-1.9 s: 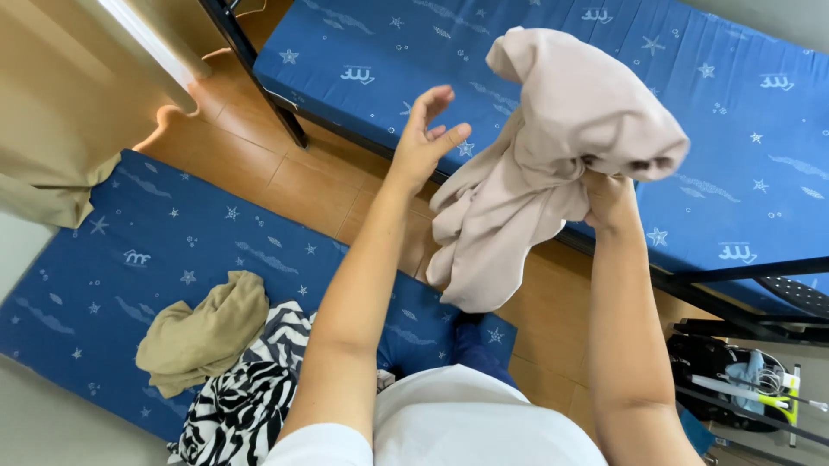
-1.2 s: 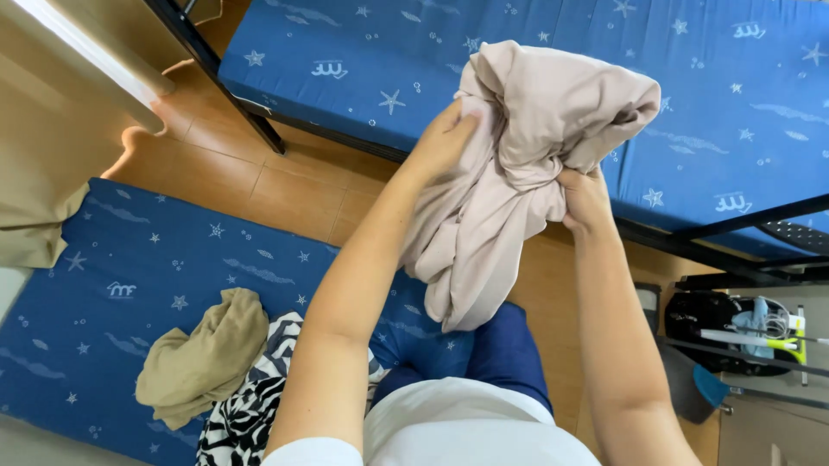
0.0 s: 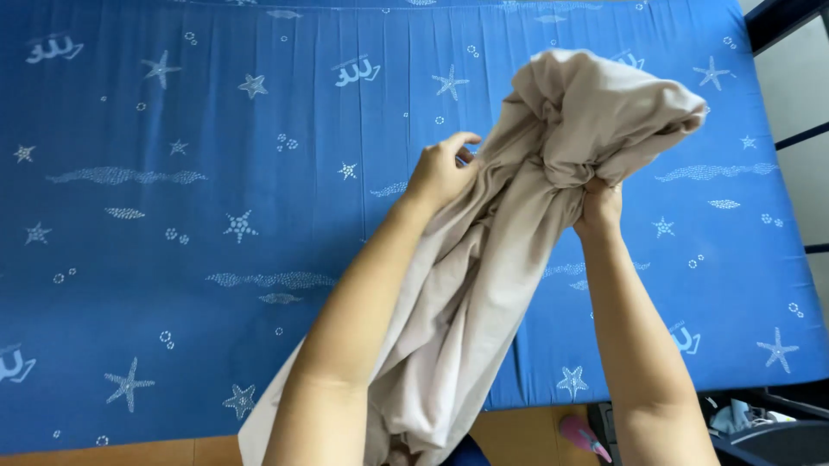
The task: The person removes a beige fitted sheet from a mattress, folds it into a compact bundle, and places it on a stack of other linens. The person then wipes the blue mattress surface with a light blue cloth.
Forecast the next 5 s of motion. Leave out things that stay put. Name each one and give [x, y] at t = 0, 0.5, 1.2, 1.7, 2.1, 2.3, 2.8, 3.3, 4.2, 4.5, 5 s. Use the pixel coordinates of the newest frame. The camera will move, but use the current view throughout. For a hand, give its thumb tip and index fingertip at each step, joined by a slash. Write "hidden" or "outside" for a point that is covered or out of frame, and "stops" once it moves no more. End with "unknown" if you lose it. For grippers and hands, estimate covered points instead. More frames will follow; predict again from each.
beige fitted sheet: [499, 227] [532, 248] [583, 271] [540, 294] [501, 308] [490, 317] [469, 331] [491, 322] [517, 293] [532, 275] [580, 267]
left hand: [481, 162]/[476, 140] [497, 221]/[489, 200] [506, 307]/[506, 280] [463, 363]/[473, 351] [385, 372]/[384, 331] [382, 389]/[375, 362] [353, 454]/[360, 446] [429, 327]/[453, 343] [442, 365]/[459, 363] [481, 339]/[488, 322] [568, 275]/[565, 266]
right hand: [580, 164]/[594, 137] [575, 266]/[557, 269] [537, 344]/[564, 327] [461, 361]/[492, 337] [393, 387]/[432, 368] [393, 388]/[430, 373] [390, 400]/[410, 380] [513, 440]/[512, 414] [480, 367]/[475, 353] [462, 368]/[495, 352] [568, 322]/[568, 320]

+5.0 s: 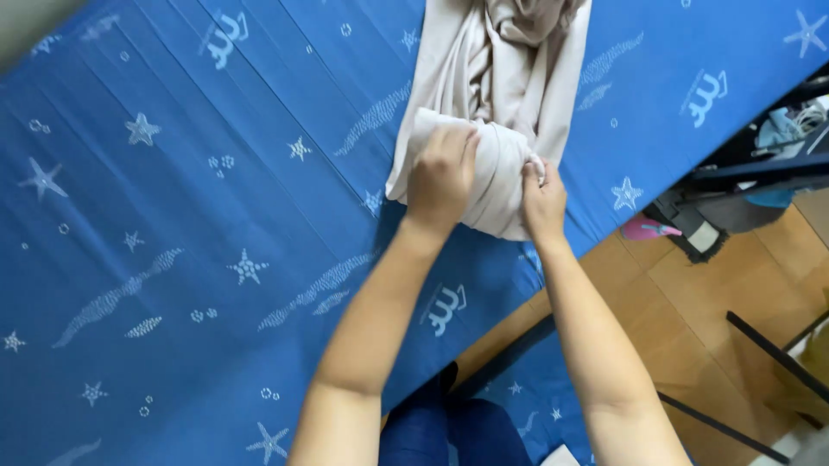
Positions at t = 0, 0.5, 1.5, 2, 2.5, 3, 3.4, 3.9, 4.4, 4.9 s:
beige fitted sheet: [495, 110] [507, 101] [511, 113] [513, 133] [519, 144] [486, 145] [472, 142] [470, 171] [481, 157] [484, 140]
left hand: [484, 139]/[476, 130] [421, 139]/[422, 148] [486, 165]/[477, 145] [474, 238]/[441, 219] [430, 228]/[431, 227] [473, 223]/[482, 197] [466, 229]/[463, 212] [505, 247]/[423, 246] [534, 209]/[481, 179] [513, 180]/[508, 155]
right hand: [529, 163]/[528, 160] [564, 139]/[551, 146] [609, 194]/[594, 194] [564, 237]/[552, 234] [581, 231]/[580, 235] [469, 263]/[477, 214] [493, 262]/[474, 226] [501, 247]/[483, 211] [524, 206]/[502, 184] [541, 209]/[553, 161]

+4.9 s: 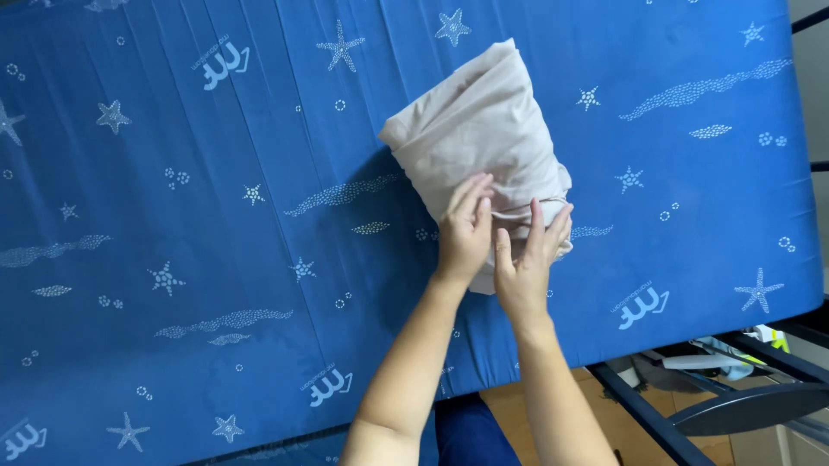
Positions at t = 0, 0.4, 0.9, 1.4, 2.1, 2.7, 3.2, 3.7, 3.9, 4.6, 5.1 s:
beige fitted sheet: [482, 155] [455, 142] [468, 133] [484, 102] [474, 117] [460, 112] [465, 113] [470, 132] [460, 184] [443, 414] outside
left hand: [487, 200]/[495, 178] [437, 139]/[445, 120] [392, 63]/[394, 78] [501, 110]/[503, 71] [486, 151]/[504, 109] [425, 70]/[430, 37] [462, 183]/[465, 180] [439, 150]/[418, 118] [428, 197]/[418, 145] [411, 415]/[416, 352] outside
right hand: [497, 235]/[527, 202] [472, 206]/[483, 207] [549, 187]/[547, 175] [537, 135]/[551, 118] [500, 110]/[511, 88] [488, 114]/[517, 95] [496, 87]/[541, 77] [502, 136]/[505, 143] [492, 209]/[476, 203] [454, 460]/[449, 429] outside

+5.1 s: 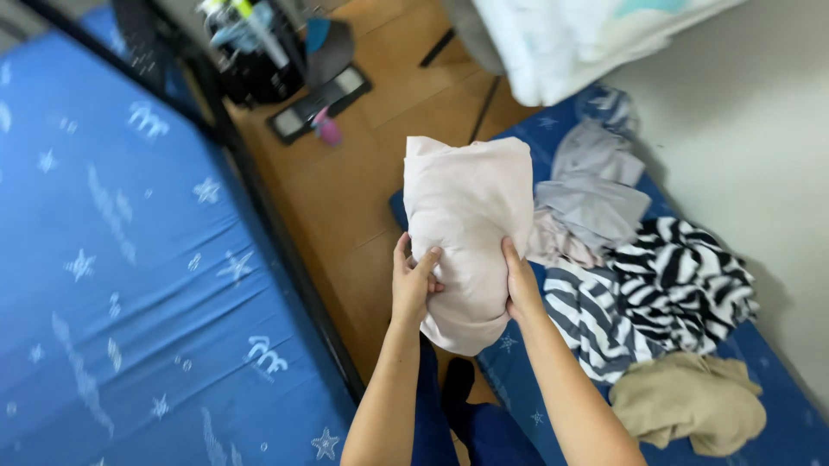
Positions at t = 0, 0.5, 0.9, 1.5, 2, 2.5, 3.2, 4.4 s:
beige fitted sheet: [466, 236] [677, 141] [741, 47] outside outside outside outside outside
left hand: [436, 250]/[406, 235] [577, 162]/[539, 140] [630, 87]/[588, 59] outside outside outside outside outside
right hand: [508, 239]/[499, 238] [647, 187]/[618, 187] [669, 129]/[653, 142] [599, 44]/[584, 69] [614, 12]/[599, 40] outside outside outside

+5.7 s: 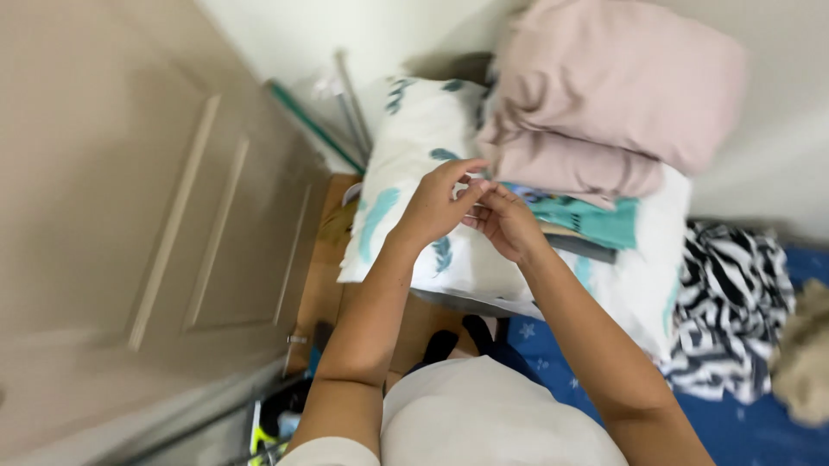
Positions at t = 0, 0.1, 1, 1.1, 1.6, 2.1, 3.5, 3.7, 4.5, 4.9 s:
light blue cloth: [263, 346] [263, 346] [263, 346] [263, 346] [263, 346] [263, 346] [243, 310] [229, 292] [197, 413] outside
left hand: [484, 186]/[486, 163] [454, 193]/[454, 171] [203, 415]/[190, 406] [181, 439]/[170, 432] [157, 423]/[155, 422] [214, 369]/[211, 367] [240, 331]/[230, 337] [233, 335]/[221, 341] [167, 438]/[181, 429] outside
right hand: [481, 189]/[471, 183] [455, 188]/[443, 184] [256, 360]/[246, 358] [244, 375]/[236, 372] [231, 372]/[229, 367] [266, 331]/[259, 325] [243, 294]/[246, 296] [230, 276]/[226, 274] [171, 404]/[176, 399] outside

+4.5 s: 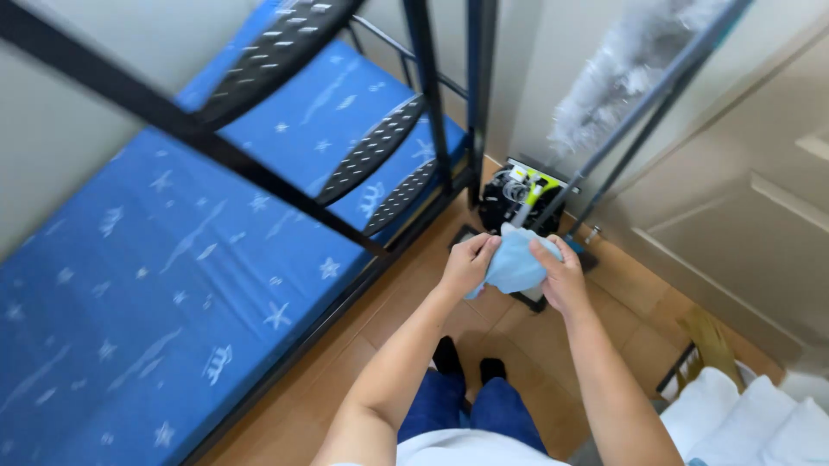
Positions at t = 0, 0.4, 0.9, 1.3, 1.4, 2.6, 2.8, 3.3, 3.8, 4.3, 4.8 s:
light blue cloth: [516, 263] [412, 320] [287, 357] [203, 364] [164, 336] [172, 196] [252, 182] [271, 162] [257, 129] [311, 109] [345, 111]
left hand: [498, 240]/[500, 246] [391, 311]/[382, 283] [252, 353]/[256, 351] [150, 373]/[140, 361] [148, 357]/[118, 351] [191, 212]/[182, 205] [259, 209]/[264, 193] [278, 189]/[284, 174] [268, 148]/[264, 135] [306, 128]/[306, 114] [347, 130]/[349, 114]
right hand: [538, 244]/[541, 246] [399, 278]/[418, 286] [267, 320]/[267, 315] [190, 345]/[190, 338] [160, 332]/[160, 328] [261, 176]/[263, 172] [279, 168]/[281, 164] [292, 150]/[292, 147] [315, 181]/[314, 179] [340, 195]/[342, 193] [331, 178]/[335, 173]

